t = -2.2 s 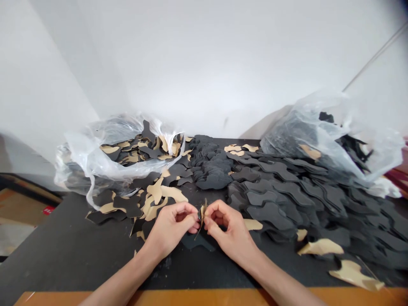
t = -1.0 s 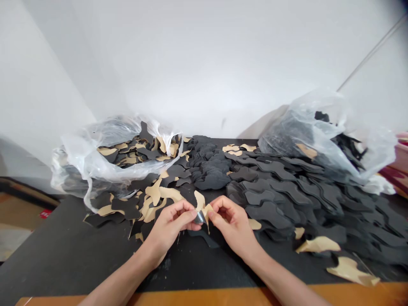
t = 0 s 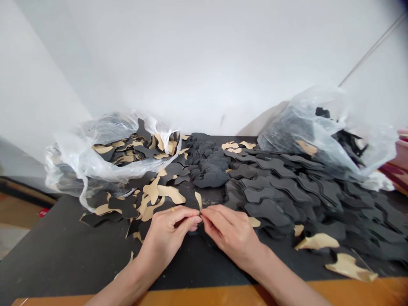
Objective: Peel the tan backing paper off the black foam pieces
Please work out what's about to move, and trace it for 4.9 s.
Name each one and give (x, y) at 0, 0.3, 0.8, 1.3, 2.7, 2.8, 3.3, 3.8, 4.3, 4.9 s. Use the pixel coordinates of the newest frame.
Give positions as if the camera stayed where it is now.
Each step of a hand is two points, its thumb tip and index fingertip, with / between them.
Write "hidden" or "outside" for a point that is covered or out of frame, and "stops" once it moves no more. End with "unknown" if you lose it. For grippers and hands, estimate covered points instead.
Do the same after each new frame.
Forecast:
small black adhesive foam piece: (200, 214) (199, 215) (199, 215) (200, 217) (198, 212) (197, 212) (194, 208) (197, 210) (221, 195) (210, 258)
tan backing paper: (200, 204) (198, 205) (199, 204) (198, 207) (202, 210) (200, 210) (199, 199) (199, 202) (218, 192) (209, 254)
larger black foam base piece: (198, 235) (198, 235) (198, 235) (198, 235) (198, 235) (198, 235) (198, 235) (198, 235) (216, 255) (209, 270)
left hand: (198, 218)/(202, 219) (199, 219)/(203, 221) (200, 217)/(201, 218) (200, 220)/(203, 225) (195, 205)/(192, 213) (193, 204)/(191, 211) (192, 202)/(189, 211) (193, 207)/(192, 211) (207, 254)/(217, 249) (199, 262)/(202, 246)
right hand: (207, 217)/(199, 215) (206, 220)/(200, 220) (208, 216)/(199, 216) (207, 220)/(202, 222) (212, 213)/(202, 212) (212, 218)/(199, 212) (206, 220)/(198, 208) (211, 215)/(203, 214) (233, 197)/(228, 198) (223, 254)/(220, 258)

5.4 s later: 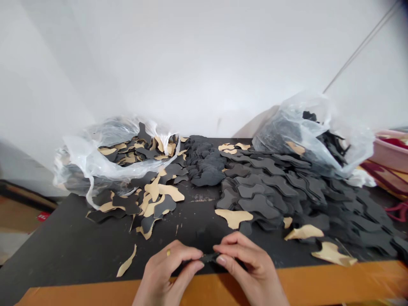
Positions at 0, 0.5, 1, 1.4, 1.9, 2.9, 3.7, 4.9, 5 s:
small black adhesive foam piece: (208, 257) (209, 252) (206, 244) (205, 240) (206, 238) (205, 240) (203, 240) (202, 244) (201, 244)
tan backing paper: (207, 245) (208, 248) (209, 252) stops
left hand: (199, 262)/(201, 259) (197, 254)/(200, 258) (195, 247)/(191, 231) (196, 250)/(198, 242) (196, 250)/(204, 237) (194, 251)/(202, 237) (189, 252)/(196, 244) (192, 257)/(199, 234) (191, 257)/(196, 232)
right hand: (219, 254)/(212, 253) (221, 254)/(212, 241) (221, 247)/(212, 251) (219, 245)/(208, 242) (221, 243)/(206, 239) (221, 247)/(204, 236) (221, 245)/(204, 236) stops

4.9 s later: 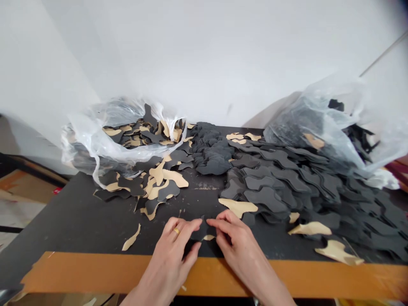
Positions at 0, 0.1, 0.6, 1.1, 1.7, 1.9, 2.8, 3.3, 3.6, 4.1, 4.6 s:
small black adhesive foam piece: (204, 229) (203, 229) (203, 229) (209, 228) (212, 228) (214, 229) (209, 219) (205, 212) (200, 216) (199, 220) (208, 219)
tan backing paper: (208, 238) (208, 238) (209, 237) (209, 237) (209, 236) (210, 237) (210, 225) (210, 218) (201, 223) (203, 225) (216, 231)
left hand: (193, 240)/(201, 220) (192, 240)/(198, 217) (192, 240)/(200, 222) (202, 235)/(210, 224) (204, 232)/(211, 223) (204, 232)/(211, 224) (203, 218)/(203, 233) (203, 222)/(207, 218) (199, 234)/(205, 223) (196, 233)/(205, 226) (199, 232)/(208, 219)
right hand: (222, 231)/(204, 223) (222, 231)/(204, 223) (222, 231)/(204, 223) (222, 229)/(209, 217) (229, 235)/(217, 227) (232, 237)/(220, 225) (226, 230)/(212, 221) (217, 220)/(208, 223) (214, 221)/(208, 224) (215, 226)/(209, 232) (231, 230)/(233, 237)

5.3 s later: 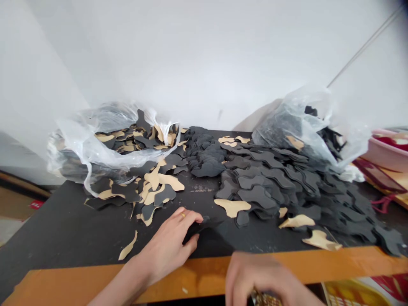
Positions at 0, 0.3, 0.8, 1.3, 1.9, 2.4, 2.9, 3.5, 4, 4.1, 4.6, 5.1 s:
small black adhesive foam piece: (205, 225) (207, 226) (211, 225) (211, 224) (209, 225) (209, 225) (209, 225) (209, 225) (209, 226) (210, 228) (211, 204) (217, 219)
larger black foam base piece: (207, 235) (207, 235) (211, 227) (213, 224) (211, 225) (211, 226) (211, 227) (211, 229) (211, 233) (211, 233) (212, 208) (217, 223)
left hand: (193, 233)/(202, 225) (193, 237)/(202, 230) (193, 236)/(203, 241) (195, 236)/(203, 242) (191, 248)/(202, 239) (192, 245)/(200, 241) (195, 240)/(200, 241) (196, 252)/(206, 240) (203, 229)/(206, 220) (203, 229)/(206, 225) (211, 213)/(204, 191) (213, 238)/(218, 208)
right hand: (231, 291)/(237, 284) (230, 228)/(219, 220) (236, 232)/(223, 231) (238, 236)/(223, 232) (237, 236)/(222, 233) (235, 237)/(222, 234) (234, 238)/(221, 235) (234, 242)/(221, 234) (227, 239)/(222, 237) (222, 235)/(224, 238) (216, 211)/(218, 202) (213, 207)/(219, 220)

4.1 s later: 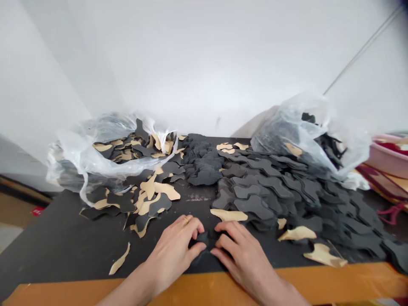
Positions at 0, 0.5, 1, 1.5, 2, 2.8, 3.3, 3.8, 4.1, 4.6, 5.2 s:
small black adhesive foam piece: (204, 241) (204, 216) (210, 232) hidden hidden (250, 195) stops
larger black foam base piece: (205, 247) (204, 219) (210, 235) hidden hidden (250, 198) stops
larger black foam base piece: hidden (204, 177) (204, 177) (204, 177) (196, 176) (180, 238) (186, 236) stops
black foam piece with tan backing: hidden hidden hidden (144, 189) (146, 189) (159, 184) (197, 207) (192, 212) (194, 224) (196, 244) (193, 230)
left hand: (198, 241)/(201, 237) (204, 226)/(199, 201) (206, 252)/(213, 220) (181, 202)/(188, 195) (156, 192)/(150, 179) (168, 192)/(162, 168) (193, 217)/(191, 191) (190, 211)/(186, 213) (192, 213)/(192, 219) (187, 233)/(190, 239) (194, 225)/(188, 231)
right hand: (217, 249)/(219, 252) (209, 223)/(213, 213) (206, 219)/(214, 232) (243, 169)/(247, 156) (203, 179)/(196, 173) (186, 249)/(179, 227) (198, 205)/(193, 205) (196, 208)/(200, 209) (194, 214)/(198, 214) (193, 232)/(195, 234) (199, 226)/(187, 224)

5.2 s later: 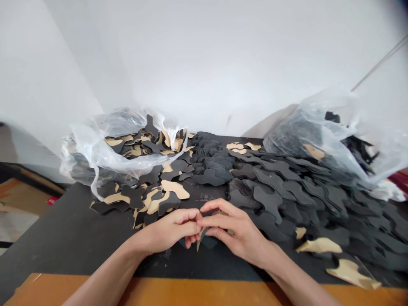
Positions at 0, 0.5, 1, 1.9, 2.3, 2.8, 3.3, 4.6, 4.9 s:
black foam piece with tan backing: (205, 233) (208, 223) (205, 220) (206, 207) (204, 206) (207, 208) (207, 210) (204, 209) (203, 211)
left hand: (205, 227)/(198, 233) (201, 220)/(196, 226) (201, 213)/(198, 222) (202, 213)/(202, 214) (197, 209)/(203, 211) (200, 213)/(206, 217) (201, 215)/(209, 221) (193, 211)/(197, 216) (194, 203)/(192, 212)
right hand: (210, 229)/(198, 226) (219, 227)/(205, 239) (216, 225)/(202, 230) (223, 217)/(211, 205) (204, 217)/(209, 218) (209, 220)/(211, 224) (213, 223)/(210, 227) (212, 222)/(214, 226) (211, 221)/(218, 224)

